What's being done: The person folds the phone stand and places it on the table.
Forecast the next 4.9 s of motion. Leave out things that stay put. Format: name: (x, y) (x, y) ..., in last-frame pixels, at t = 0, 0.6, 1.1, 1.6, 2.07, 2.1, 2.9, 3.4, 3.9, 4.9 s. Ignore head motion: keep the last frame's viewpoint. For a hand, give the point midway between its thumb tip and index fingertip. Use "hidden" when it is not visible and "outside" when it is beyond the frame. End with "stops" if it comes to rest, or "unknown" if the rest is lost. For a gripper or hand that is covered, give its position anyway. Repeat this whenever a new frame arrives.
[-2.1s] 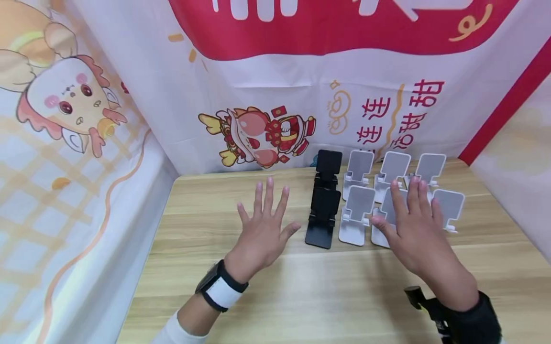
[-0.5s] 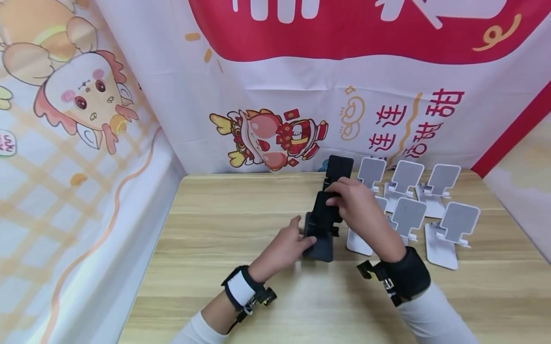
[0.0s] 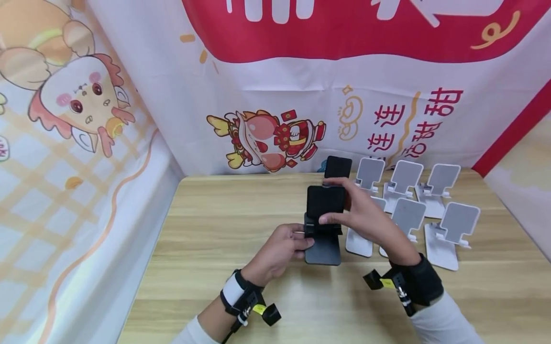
black folding phone stand: (324, 226) (326, 222) (320, 220) (305, 206) (298, 201) (300, 202) (308, 208) (307, 210) (305, 210) (200, 211)
white folding phone stand: (361, 237) (361, 237) (361, 237) (361, 237) (361, 237) (361, 237) (361, 237) (361, 237) (361, 237) (366, 226)
left hand: (310, 235) (308, 228) (306, 225) (294, 209) (285, 201) (286, 201) (291, 201) (292, 203) (299, 208) (195, 209)
right hand: (317, 199) (320, 196) (318, 187) (303, 217) (305, 206) (308, 202) (314, 206) (315, 210) (307, 218) (361, 200)

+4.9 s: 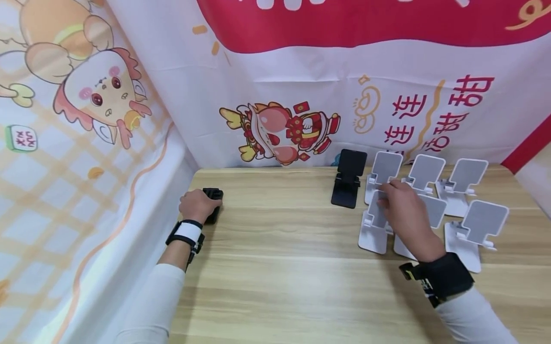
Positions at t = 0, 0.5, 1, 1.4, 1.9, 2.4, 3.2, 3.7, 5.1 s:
white folding phone stand: (376, 223) (376, 225) (335, 223) (327, 228) (321, 220) (322, 218) (317, 219) (306, 205) (312, 210)
left hand: (208, 201) (213, 203) (309, 221) (318, 237) (312, 231) (312, 228) (309, 226) (299, 207) (303, 206)
right hand: (375, 197) (374, 196) (334, 196) (321, 198) (318, 185) (318, 192) (322, 190) (305, 220) (319, 197)

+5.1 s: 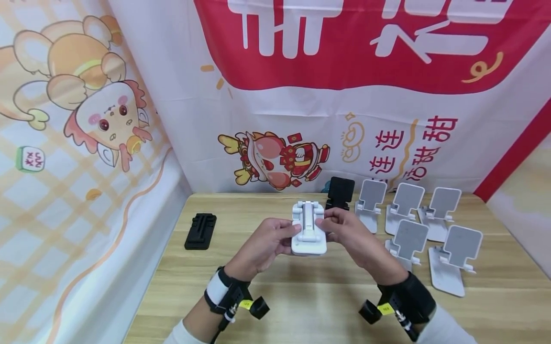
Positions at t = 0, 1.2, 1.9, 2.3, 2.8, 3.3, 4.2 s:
white folding phone stand: (308, 227) (279, 225) (234, 227) stops
white folding phone stand: (407, 247) (407, 247) (399, 251) (399, 252) (368, 237) (344, 245) (335, 236)
left hand: (298, 226) (274, 236) (230, 235) (231, 238) (291, 224) (326, 253) (318, 246)
right hand: (313, 217) (327, 218) (397, 221) (397, 224) (372, 209) (337, 212) (330, 218)

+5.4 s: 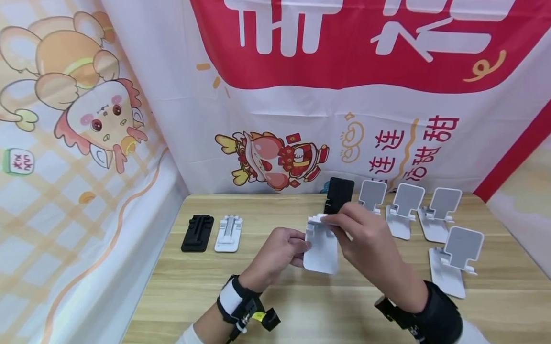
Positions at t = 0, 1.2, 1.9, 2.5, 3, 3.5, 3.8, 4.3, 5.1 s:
white folding phone stand: (322, 244) (318, 227) (317, 230) (307, 222) (265, 223) (260, 229) stops
white folding phone stand: (455, 261) (455, 261) (455, 261) (455, 261) (450, 260) (451, 260) (451, 260) (370, 243) (341, 245)
left hand: (307, 240) (298, 224) (301, 224) (300, 232) (263, 233) (261, 241) (261, 233) (328, 244) (327, 250)
right hand: (322, 227) (322, 224) (321, 228) (328, 225) (451, 229) (457, 234) (452, 231) (385, 216) (338, 223)

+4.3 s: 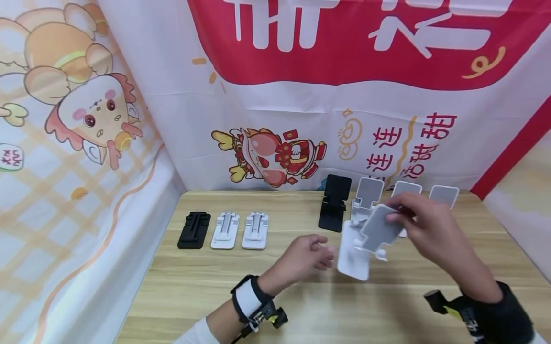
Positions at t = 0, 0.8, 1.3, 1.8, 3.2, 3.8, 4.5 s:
white folding phone stand: (366, 242) (337, 243) (335, 246) (323, 245) (320, 239) (318, 243) (320, 233)
left hand: (324, 241) (323, 248) (326, 249) (312, 240) (303, 229) (307, 233) (315, 239)
right hand: (382, 214) (334, 221) (333, 218) (325, 229) (326, 237) (325, 243) (322, 242)

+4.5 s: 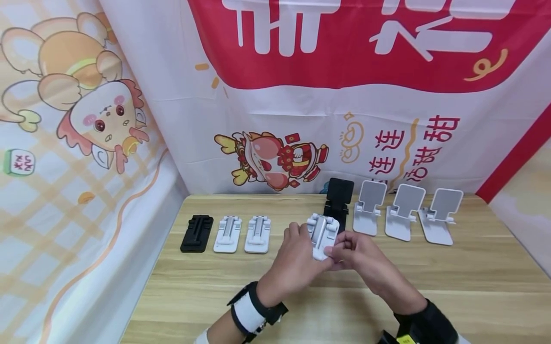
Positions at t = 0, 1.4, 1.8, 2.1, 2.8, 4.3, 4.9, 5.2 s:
white folding phone stand: (322, 236) (284, 237) (273, 242) (271, 239) (270, 246) stops
black folding phone stand: (337, 203) (336, 208) (333, 210) (325, 212) (307, 230) (304, 237) (294, 225) (301, 229)
left hand: (317, 242) (284, 238) (283, 243) (291, 229) (302, 238) (296, 234) (284, 220) (290, 222)
right hand: (324, 245) (340, 189) (337, 182) (333, 182) (313, 197) (314, 210) (300, 241) (315, 216)

